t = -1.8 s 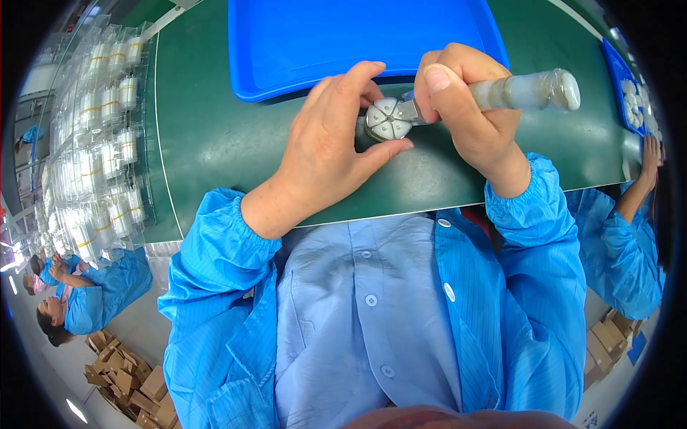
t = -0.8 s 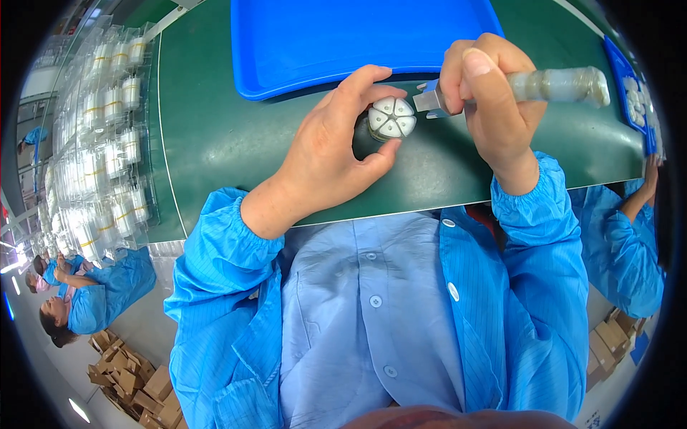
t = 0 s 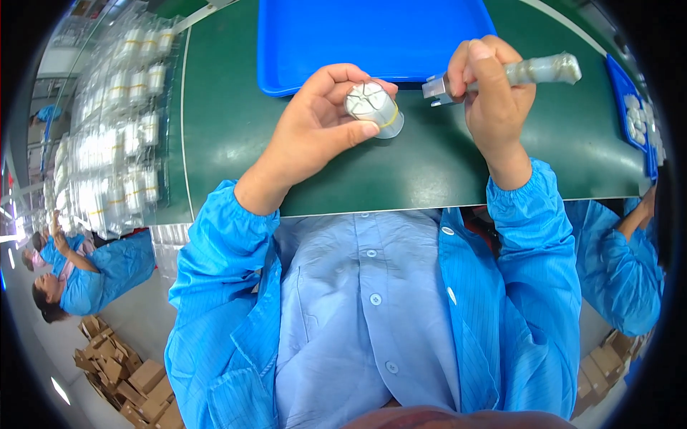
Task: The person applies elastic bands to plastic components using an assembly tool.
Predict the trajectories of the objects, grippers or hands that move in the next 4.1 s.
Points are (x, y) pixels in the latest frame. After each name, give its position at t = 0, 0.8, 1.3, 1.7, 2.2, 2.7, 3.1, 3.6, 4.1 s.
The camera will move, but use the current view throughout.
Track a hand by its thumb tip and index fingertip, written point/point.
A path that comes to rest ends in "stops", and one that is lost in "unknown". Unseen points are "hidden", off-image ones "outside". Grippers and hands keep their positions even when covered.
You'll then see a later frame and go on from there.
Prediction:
metal assembly tool with taped handle: (502, 77) (457, 121) (446, 130) (439, 153) (611, 99) (608, 109) (525, 84) (463, 82) (408, 69)
banded bundle of white plastic parts: (375, 109) (52, 197) hidden hidden hidden hidden hidden hidden hidden
blue plastic tray: (374, 34) (374, 34) (374, 34) (374, 34) (370, 28) (407, 16) (539, 16) (593, 72) (593, 71)
blue plastic tray of white bundles: (631, 113) (631, 113) (631, 113) (631, 113) (632, 109) (622, 102) (593, 95) (504, 29) (469, 13)
left hand: (378, 130)/(371, 73) (56, 195)/(49, 199) (80, 209)/(78, 207) (267, 63)/(249, 28) (251, 64)/(245, 36) (300, 43)/(299, 15) outside (572, 31)/(572, 11) (413, 24)/(421, 7)
right hand: (469, 46)/(467, 80) (421, 98)/(435, 116) (403, 111)/(422, 125) (415, 104)/(448, 116) (612, 101)/(613, 97) (609, 113)/(611, 105) (534, 88)/(536, 73) (389, 79)/(377, 57) (420, 63)/(401, 48)

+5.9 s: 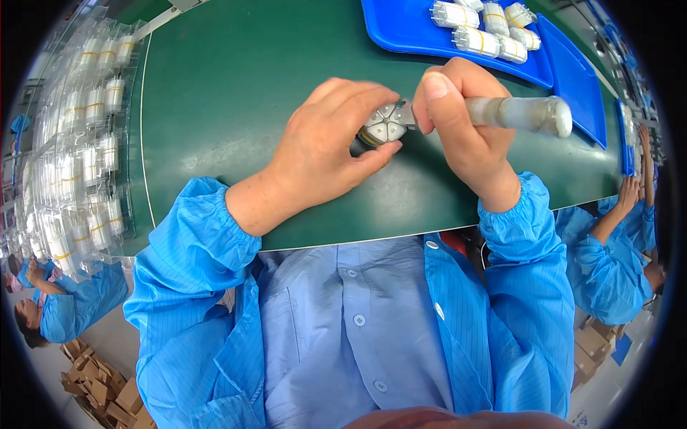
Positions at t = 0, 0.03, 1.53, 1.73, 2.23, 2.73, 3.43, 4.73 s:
metal assembly tool with taped handle: (478, 113) (475, 116) (489, 101) (504, 98) (507, 98) (489, 90) (485, 79) (470, 92)
banded bundle of white plastic parts: (382, 124) (382, 125) (388, 122) (391, 124) (389, 121) (388, 118) (337, 115) hidden
left hand: (393, 141)/(397, 98) (392, 141)/(395, 97) (384, 140)/(385, 70) (390, 147)/(389, 73) (389, 143)/(384, 67) (382, 136)/(381, 76) (292, 97)/(358, 63) (33, 185)/(30, 174)
right hand: (419, 78)/(435, 116) (418, 79)/(434, 116) (446, 61)/(456, 110) (463, 55)/(465, 106) (460, 56)/(463, 105) (448, 56)/(456, 103) (447, 51)/(451, 90) (430, 69)/(442, 100)

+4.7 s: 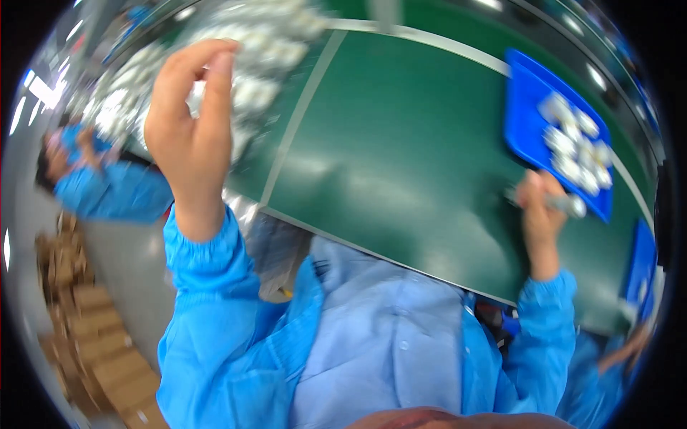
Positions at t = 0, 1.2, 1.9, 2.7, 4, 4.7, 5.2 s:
metal assembly tool with taped handle: (547, 199) (580, 200) (555, 207) (560, 209) (567, 212) (569, 205) (581, 209)
banded bundle of white plastic parts: hidden (482, 187) (486, 197) (492, 200) (502, 203) stops
left hand: (225, 61)/(227, 50) (484, 210)/(494, 174) (487, 219)/(499, 181) (486, 213)/(503, 180) (494, 218)/(515, 175) stops
right hand: (529, 174)/(527, 200) (560, 170)/(554, 195) (535, 175)/(530, 205) (546, 176)/(538, 206) (548, 179)/(543, 209) (551, 177)/(544, 207) (568, 178)/(556, 207)

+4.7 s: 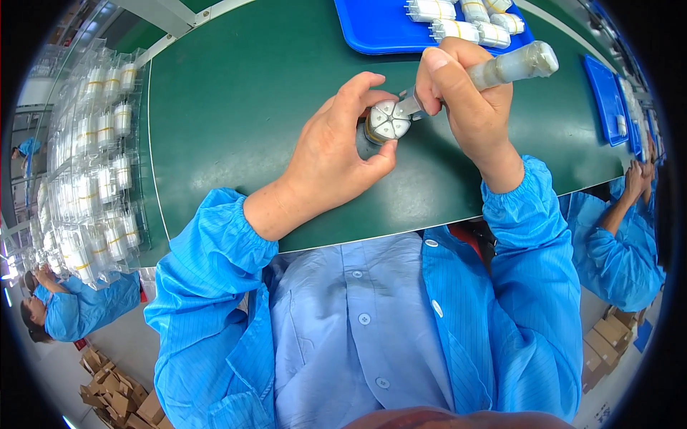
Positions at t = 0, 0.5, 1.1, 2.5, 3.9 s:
metal assembly tool with taped handle: (474, 79) (496, 76) (485, 61) (426, 77) (391, 71)
banded bundle of white plastic parts: (388, 121) (387, 122) (358, 107) hidden hidden
banded bundle of white plastic parts: (430, 10) (430, 10) (430, 10) hidden (348, 109)
left hand: (390, 144)/(380, 78) (388, 141)/(379, 78) (346, 95)/(370, 79) (41, 262)/(35, 249) (348, 135)/(345, 91)
right hand: (424, 56)/(439, 98) (451, 44)/(457, 90) (447, 34)/(448, 70) (395, 61)/(411, 85) (367, 78)/(384, 78)

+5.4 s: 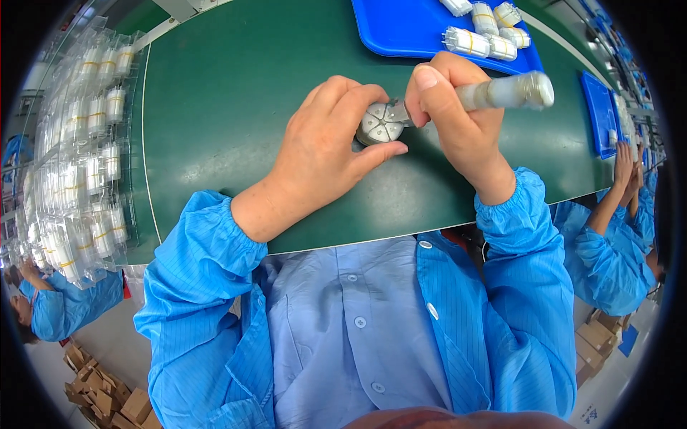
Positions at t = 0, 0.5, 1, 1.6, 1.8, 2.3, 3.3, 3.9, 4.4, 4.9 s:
metal assembly tool with taped handle: (464, 99) (475, 97) (491, 97) (494, 96) (467, 103) (430, 92) (447, 77) (406, 118) (414, 123) (499, 86)
banded bundle of white plastic parts: (379, 124) (383, 126) (384, 130) (382, 131) (383, 134) (320, 110) hidden hidden hidden hidden
banded bundle of white plastic parts: (456, 4) (456, 4) (456, 4) (456, 4) (456, 4) (456, 4) (456, 4) (456, 4) outside (370, 112)
left hand: (376, 140)/(381, 85) (388, 147)/(383, 77) (386, 152)/(383, 82) (383, 155)/(384, 86) (382, 155)/(385, 92) (293, 99)/(327, 68) (36, 243)/(35, 235) (391, 15)/outside (426, 5)/outside (377, 129)/(378, 87)
right hand: (416, 71)/(431, 110) (429, 65)/(440, 108) (449, 64)/(450, 105) (446, 66)/(453, 108) (417, 81)/(434, 118) (398, 72)/(420, 94) (423, 56)/(434, 83) (378, 96)/(406, 104) (386, 102)/(414, 111) (457, 49)/(461, 91)

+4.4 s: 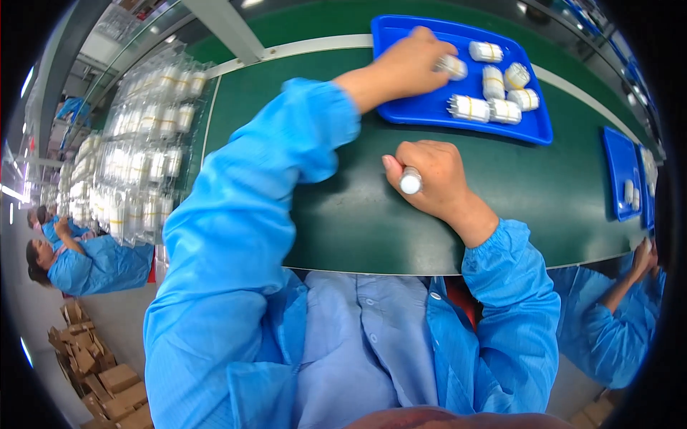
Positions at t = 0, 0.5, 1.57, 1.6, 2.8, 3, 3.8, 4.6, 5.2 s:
metal assembly tool with taped handle: (410, 179) (468, 148) (442, 154) (443, 156) (447, 153) (444, 158) (466, 151) (433, 140) (447, 140)
banded bundle of white plastic parts: (450, 66) (377, 167) (384, 177) (384, 177) (389, 177) (387, 178) (390, 178) (350, 150) (84, 165)
left hand: (443, 74)/(453, 56) (382, 182)/(384, 147) (390, 198)/(388, 138) (389, 196)/(388, 138) (389, 196)/(389, 140) (392, 194)/(388, 135) (388, 196)/(390, 136) (332, 142)/(361, 123) (92, 165)/(79, 151)
right hand: (389, 160)/(411, 169) (433, 118)/(439, 153) (409, 132)/(418, 166) (407, 133)/(417, 167) (411, 132)/(423, 166) (410, 134)/(422, 169) (432, 125)/(436, 162) (403, 129)/(420, 152) (423, 126)/(437, 147)

